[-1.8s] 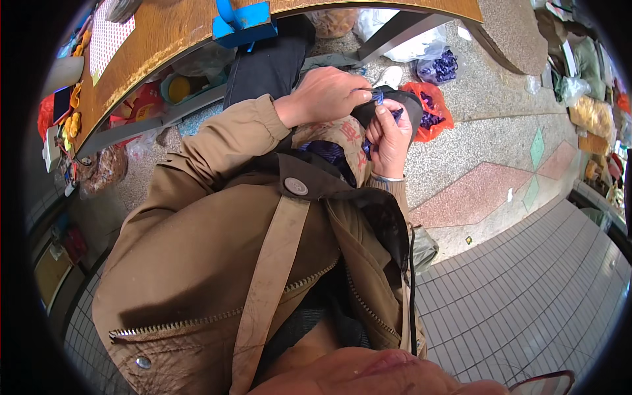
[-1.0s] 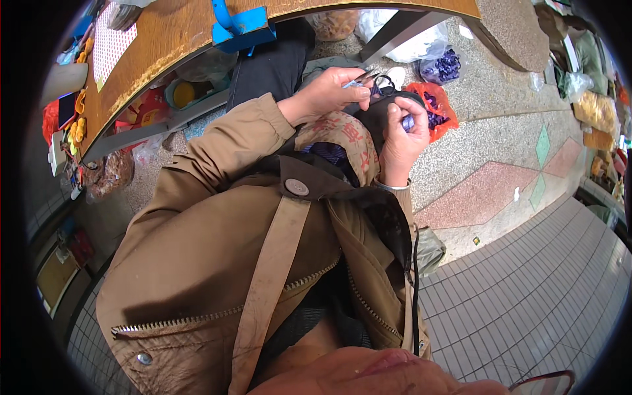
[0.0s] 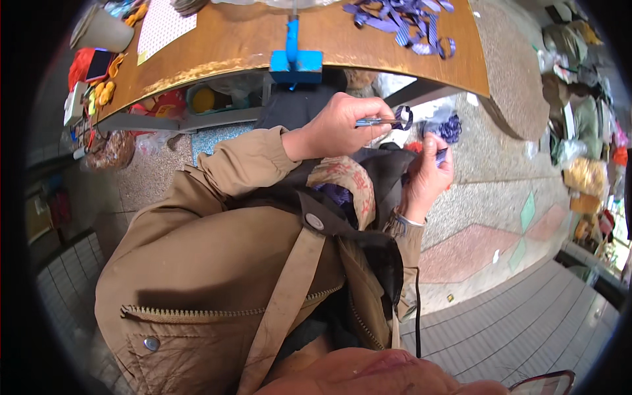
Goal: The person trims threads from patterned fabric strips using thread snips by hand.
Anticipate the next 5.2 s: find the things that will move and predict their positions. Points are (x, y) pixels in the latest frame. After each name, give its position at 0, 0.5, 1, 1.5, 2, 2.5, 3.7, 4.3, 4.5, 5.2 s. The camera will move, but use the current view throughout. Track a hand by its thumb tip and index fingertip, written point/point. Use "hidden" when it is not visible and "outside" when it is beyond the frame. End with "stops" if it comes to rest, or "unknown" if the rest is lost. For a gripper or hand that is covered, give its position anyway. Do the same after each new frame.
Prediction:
blue-handled metal thread snips: (377, 122) (332, 39) (344, 56) (375, 108) (364, 105) (372, 135) (389, 152) stops
purple striped fabric strip: (402, 118) (332, 19) (349, 16) hidden hidden hidden hidden hidden hidden hidden
purple striped fabric strip: hidden hidden hidden (393, 131) (388, 132) (406, 158) (401, 158) (400, 153) stops
bunch of purple striped fabric strips: (440, 156) (406, 55) (418, 60) (396, 133) (393, 162) (370, 193) (403, 172) (378, 192) stops
left hand: (387, 128)/(388, 125) (352, 52)/(344, 19) (356, 64)/(370, 53) (394, 123)/(388, 114) (386, 116)/(384, 116) (388, 148)/(387, 149) (382, 154)/(386, 148) (379, 156)/(383, 149) (381, 159)/(386, 152) (375, 154)/(378, 146)
right hand: (428, 137)/(427, 137) (387, 42)/(391, 39) (395, 43)/(400, 39) (380, 117)/(396, 104) (385, 154)/(392, 145) (399, 158)/(394, 155) (395, 159)/(391, 157) (415, 160)/(407, 159) (411, 157)/(402, 157) (415, 157)/(407, 156)

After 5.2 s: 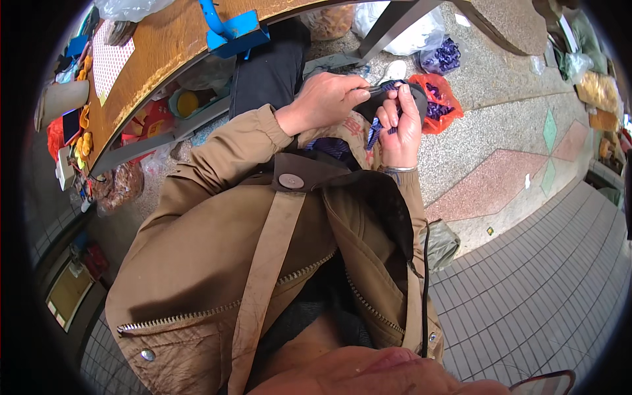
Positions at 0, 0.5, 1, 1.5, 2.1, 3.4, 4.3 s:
blue-handled metal thread snips: (374, 89) (370, 86) (358, 79) (333, 85) (279, 108) (265, 82) (276, 90)
purple striped fabric strip: (392, 85) (381, 83) (377, 82) (350, 89) (305, 104) (281, 91) (294, 83)
bunch of purple striped fabric strips: (376, 131) (370, 130) (369, 132) (356, 149) (327, 155) (307, 94) (324, 134)
left hand: (363, 96)/(365, 87) (364, 92)/(362, 89) (352, 87)/(352, 81) (335, 90)/(344, 78) (286, 107)/(281, 107) (270, 85)/(262, 81) (278, 97)/(276, 87)
right hand: (408, 87)/(400, 88) (401, 84)/(391, 84) (394, 83)/(386, 85) (345, 90)/(344, 100) (299, 108)/(300, 114) (286, 97)/(290, 95) (307, 84)/(305, 85)

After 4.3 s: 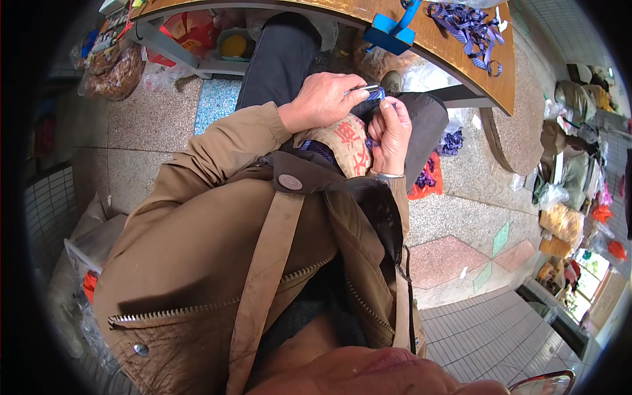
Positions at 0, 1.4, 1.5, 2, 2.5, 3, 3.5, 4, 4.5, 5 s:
blue-handled metal thread snips: (364, 88) (356, 89) (356, 90) (355, 97) (351, 87) (429, 32) (361, 88) (372, 108) (356, 90) (360, 85)
purple striped fabric strip: (377, 94) (376, 94) (376, 95) (381, 93) (368, 93) (441, 26) hidden hidden hidden hidden
purple striped fabric strip: hidden hidden hidden hidden hidden hidden (381, 130) (385, 121) (388, 111) (393, 105)
bunch of purple striped fabric strips: (371, 143) (371, 143) (372, 143) (371, 142) (374, 139) (371, 140) (396, 135) (397, 133) (411, 143) (369, 149)
left hand: (365, 94)/(363, 86) (364, 96)/(363, 91) (365, 99)/(364, 95) (363, 103)/(363, 97) (358, 95)/(354, 93) (442, 44)/(441, 33) (373, 102)/(372, 102) (380, 124)/(379, 124) (371, 110)/(369, 106) (375, 100)/(373, 97)
right hand: (386, 100)/(383, 101) (382, 103)/(381, 104) (381, 103)/(381, 102) (380, 98)/(378, 95) (399, 98)/(394, 99) (390, 100)/(388, 95) (426, 101)/(426, 96) (438, 105)/(433, 100) (455, 122)/(450, 117) (381, 106)/(380, 106)

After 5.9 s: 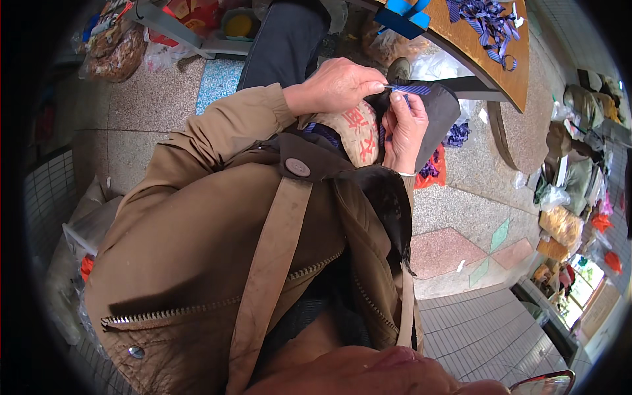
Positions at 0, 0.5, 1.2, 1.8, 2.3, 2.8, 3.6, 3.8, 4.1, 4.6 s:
blue-handled metal thread snips: (386, 86) (387, 82) (383, 89) (377, 88) (381, 90) (379, 88) (379, 69) (382, 65) (379, 66) (378, 70)
purple striped fabric strip: (409, 90) (396, 92) (400, 88) (400, 86) (396, 85) (398, 85) (399, 87) (399, 86) (398, 85) (381, 86)
bunch of purple striped fabric strips: (383, 135) (383, 136) (385, 133) (384, 131) (382, 132) (382, 130) (383, 136) (384, 132) (381, 128) (393, 102)
left hand: (379, 87)/(379, 84) (376, 86)/(377, 82) (375, 94)/(378, 87) (370, 91)/(370, 86) (373, 93)/(372, 91) (373, 93)/(370, 89) (391, 80)/(382, 77) (391, 78)/(388, 89) (387, 89)/(387, 88) (378, 73)/(379, 68)
right hand: (396, 93)/(397, 95) (411, 91)/(404, 97) (412, 92)/(404, 94) (415, 91)/(407, 94) (410, 90)/(404, 92) (414, 91)/(407, 92) (409, 91)/(396, 89) (409, 92)/(399, 87) (403, 89)/(399, 88) (384, 90)/(386, 90)

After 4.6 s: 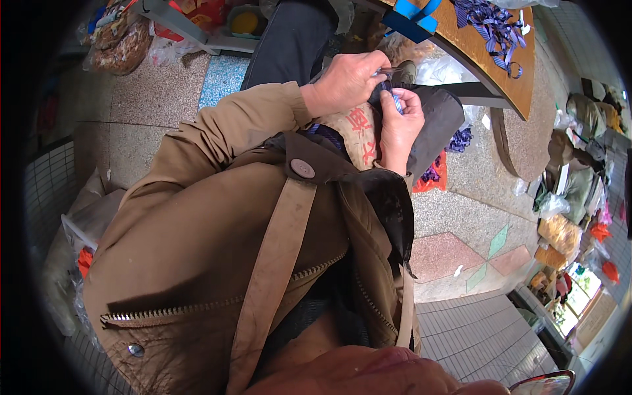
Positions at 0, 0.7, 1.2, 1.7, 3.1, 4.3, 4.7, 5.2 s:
purple striped fabric strip: hidden hidden hidden hidden (393, 105) (405, 85) (410, 89) (410, 93)
bunch of purple striped fabric strips: (397, 105) (387, 135) (384, 136) (386, 137) (410, 116) (384, 130) stops
left hand: (383, 76)/(384, 71) (386, 79)/(377, 73) (386, 87)/(383, 79) (385, 87)/(382, 81) (397, 97)/(388, 100) (385, 85)/(384, 80) (386, 91)/(386, 86) (383, 87)/(380, 81)
right hand: (388, 93)/(391, 93) (404, 92)/(403, 92) (403, 95)/(400, 93) (402, 95)/(400, 93) (440, 103)/(437, 100) (398, 90)/(393, 88) (398, 88)/(396, 91) (394, 91)/(394, 96)

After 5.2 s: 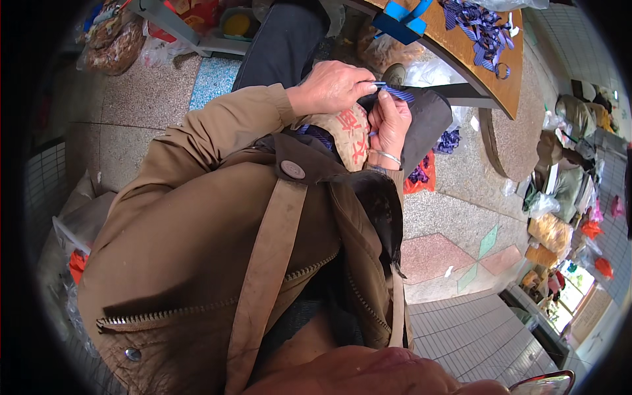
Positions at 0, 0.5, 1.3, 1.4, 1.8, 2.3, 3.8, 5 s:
purple striped fabric strip: (398, 94) (395, 92) (391, 87) (391, 87) (391, 87) hidden (386, 89) (374, 95)
right hand: (383, 92)/(383, 97) (382, 91)/(384, 92) (404, 92)/(396, 93) stops

